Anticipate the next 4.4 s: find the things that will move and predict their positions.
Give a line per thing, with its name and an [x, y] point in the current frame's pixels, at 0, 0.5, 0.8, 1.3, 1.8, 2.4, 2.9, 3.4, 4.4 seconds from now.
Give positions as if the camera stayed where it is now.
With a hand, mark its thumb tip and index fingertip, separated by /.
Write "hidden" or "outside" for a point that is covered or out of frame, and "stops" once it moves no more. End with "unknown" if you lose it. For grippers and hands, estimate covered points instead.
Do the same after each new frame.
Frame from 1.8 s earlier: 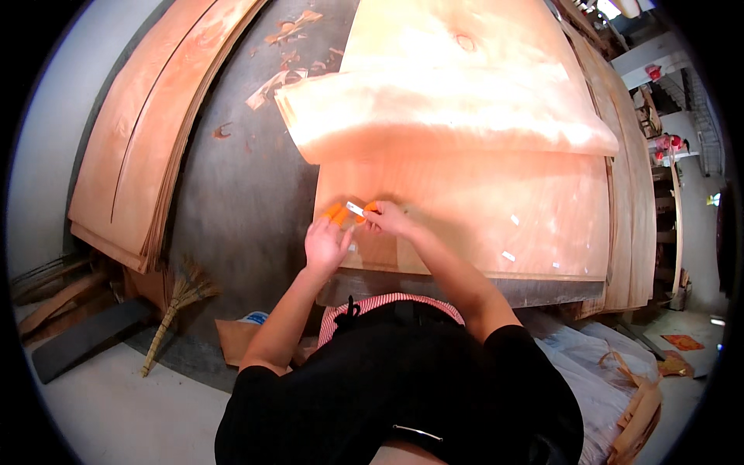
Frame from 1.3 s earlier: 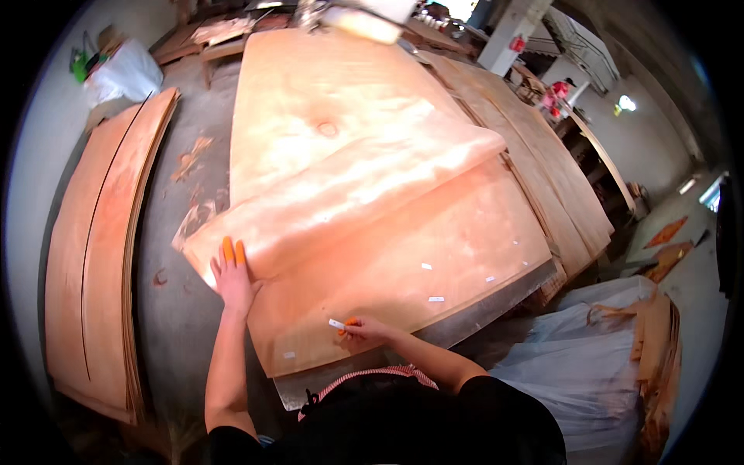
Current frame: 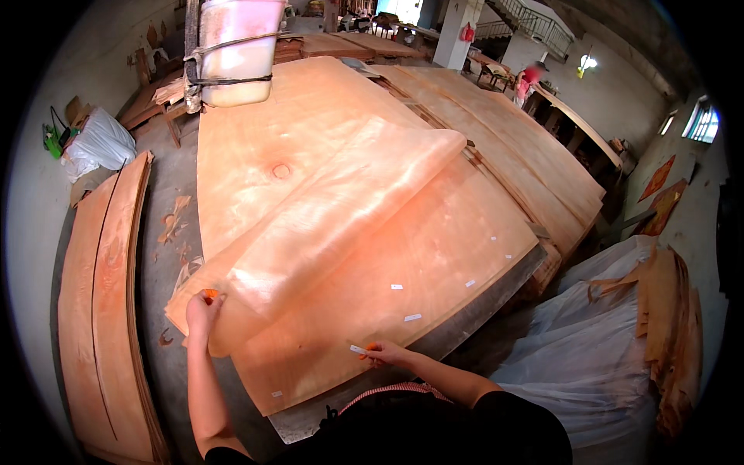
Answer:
thin wood veneer sheet: [343, 215] [360, 252] [367, 283] [378, 285] [378, 280] [380, 279] [382, 279] [377, 295] [377, 295]
short white tape strip: [357, 349] [348, 374] [340, 383] [337, 377] [337, 378] [338, 375] [340, 375] [341, 367] [319, 339]
left hand: [223, 299]/[216, 298] [294, 383]/[291, 378] [313, 396]/[311, 394] [318, 398]/[316, 395] [319, 396]/[316, 394] [321, 395]/[318, 393] [321, 394]/[319, 393] [308, 394]/[291, 382] [339, 393]/[316, 374]
right hand: [364, 353]/[360, 359] [357, 373]/[356, 378] [352, 383]/[347, 390] [348, 376]/[338, 377] [347, 375]/[346, 379] [347, 373]/[347, 378] [349, 372]/[348, 378] [350, 365]/[348, 368] [328, 337]/[330, 338]

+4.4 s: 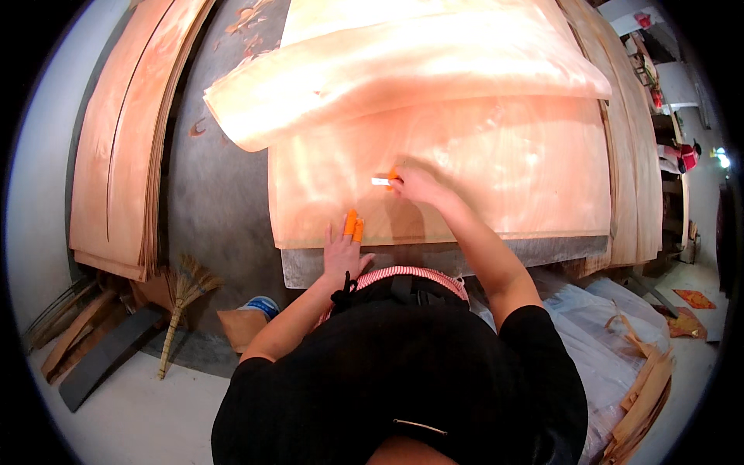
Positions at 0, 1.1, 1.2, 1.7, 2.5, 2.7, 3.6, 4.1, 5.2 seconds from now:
short white tape strip: [380, 181] [463, 215] [459, 216] [446, 210] [458, 212] stops
left hand: [371, 252]/[358, 219] [369, 201]/[354, 167] [369, 201]/[354, 167] [367, 200]/[351, 166] [366, 200]/[351, 167] [367, 200]/[352, 167] [365, 201]/[352, 168] [364, 204]/[355, 174] [370, 204]/[361, 175]
right hand: [392, 185]/[393, 187] [464, 213]/[465, 219] [461, 215]/[463, 221] [448, 209]/[456, 214] [463, 223]/[466, 209] [442, 237]/[442, 218] [462, 232]/[469, 216] [458, 215]/[458, 200] unknown

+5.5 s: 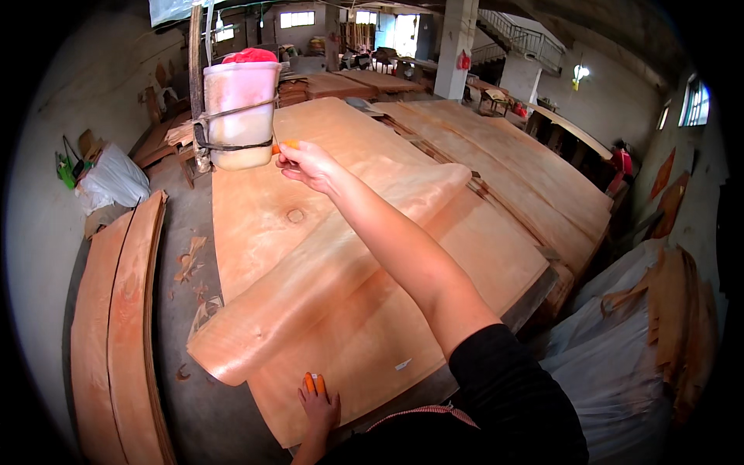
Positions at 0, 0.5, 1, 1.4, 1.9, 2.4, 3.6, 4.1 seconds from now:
long white tape strip: [276, 137] [308, 199] [305, 245] [306, 241] [302, 260] [313, 215] stops
short white tape strip: hidden hidden hidden hidden hidden [394, 359] [478, 365] [456, 342]
left hand: [337, 395]/[320, 378] [310, 372]/[292, 358] [359, 311]/[358, 299] [366, 314]/[366, 299] [337, 310]/[342, 295] [381, 358]/[385, 350] [378, 413]/[369, 396] [446, 370]/[440, 354]
right hand: [279, 146]/[276, 153] [328, 250]/[323, 255] [370, 363]/[362, 360] [375, 327]/[363, 315] [371, 329]/[365, 334] [397, 361]/[391, 366] [490, 366]/[488, 367] [465, 340]/[465, 344]

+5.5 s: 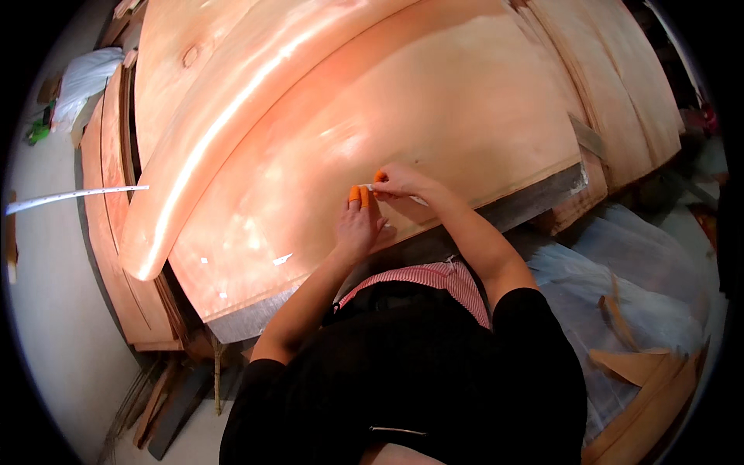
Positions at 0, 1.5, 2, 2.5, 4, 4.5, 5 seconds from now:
short white tape strip: [370, 187] [491, 205] [521, 184] [524, 164] [509, 121] [519, 123] [561, 89]
left hand: [381, 220]/[365, 189] [371, 227]/[364, 202] [378, 238]/[378, 216] [516, 200]/[524, 175] [522, 155]/[521, 138] [517, 149]/[516, 122] [517, 157]/[513, 124]
right hand: [373, 187]/[377, 191] [501, 212]/[495, 216] [531, 191]/[530, 192] [535, 166]/[535, 166] [517, 123]/[517, 125] [522, 123]/[525, 124] [567, 94]/[565, 96]

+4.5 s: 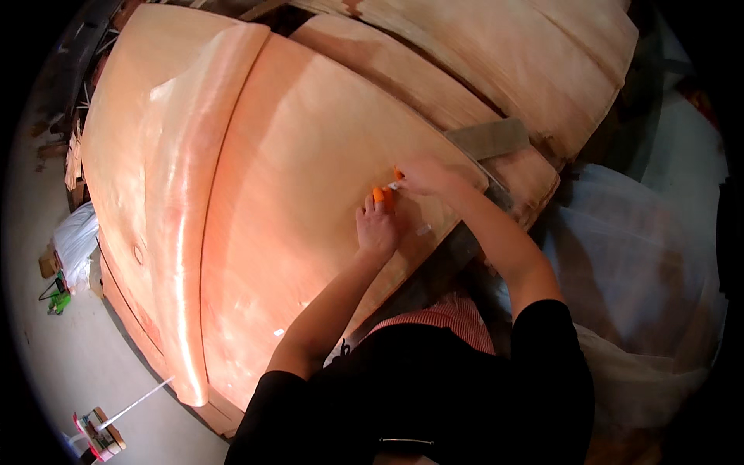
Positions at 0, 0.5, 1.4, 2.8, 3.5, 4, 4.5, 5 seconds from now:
thin wood veneer sheet: [180, 198] [180, 198] [180, 198] [215, 186] [227, 200] [259, 192] [309, 213] [309, 213]
short white tape strip: [394, 185] [429, 103] [470, 209] [450, 234] [446, 239] [448, 240] [502, 217] [411, 266]
left hand: [403, 218]/[388, 190] [408, 225]/[389, 191] [219, 304]/[186, 304] [192, 314]/[179, 314] [210, 332]/[182, 331] [264, 335]/[239, 320] [336, 336]/[316, 315] [345, 338]/[327, 315]
right hand: [398, 184]/[404, 180] [438, 106]/[441, 106] [471, 216]/[463, 214] [453, 239]/[444, 239] [448, 244]/[439, 243] [451, 245]/[441, 245] [502, 228]/[495, 222] [419, 266]/[418, 262]

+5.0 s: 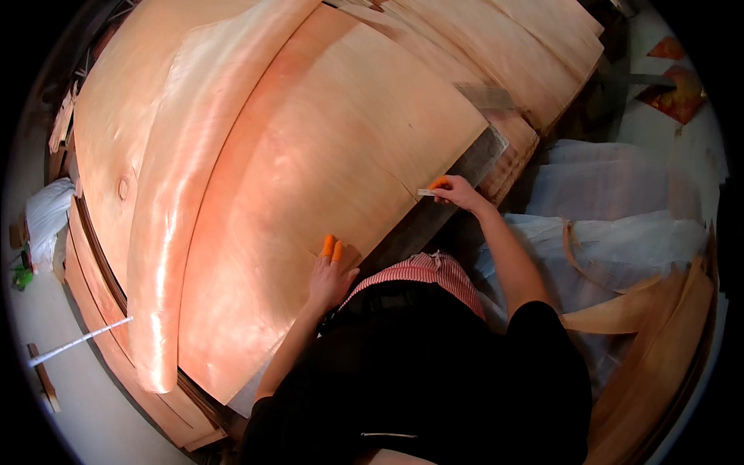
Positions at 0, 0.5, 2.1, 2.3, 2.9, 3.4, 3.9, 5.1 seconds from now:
thin wood veneer sheet: [308, 186] [308, 186] [308, 186] [308, 186] [308, 178] [293, 163] [294, 152] [327, 166]
short white tape strip: [425, 192] [400, 188] hidden [418, 111] [426, 192] [410, 194] [403, 201] [405, 199]
left hand: [357, 272]/[338, 246] [397, 242]/[394, 211] [399, 211]/[387, 177] [404, 214]/[389, 176] [388, 199]/[382, 197] [356, 180]/[354, 180] [360, 184]/[358, 189] [404, 233]/[404, 209]
right hand: [433, 190]/[431, 189] [408, 183]/[408, 183] [394, 159]/[395, 155] [420, 120]/[424, 118] [434, 191]/[430, 193] [418, 195]/[413, 197] [412, 202]/[408, 204] [410, 198]/[411, 196]

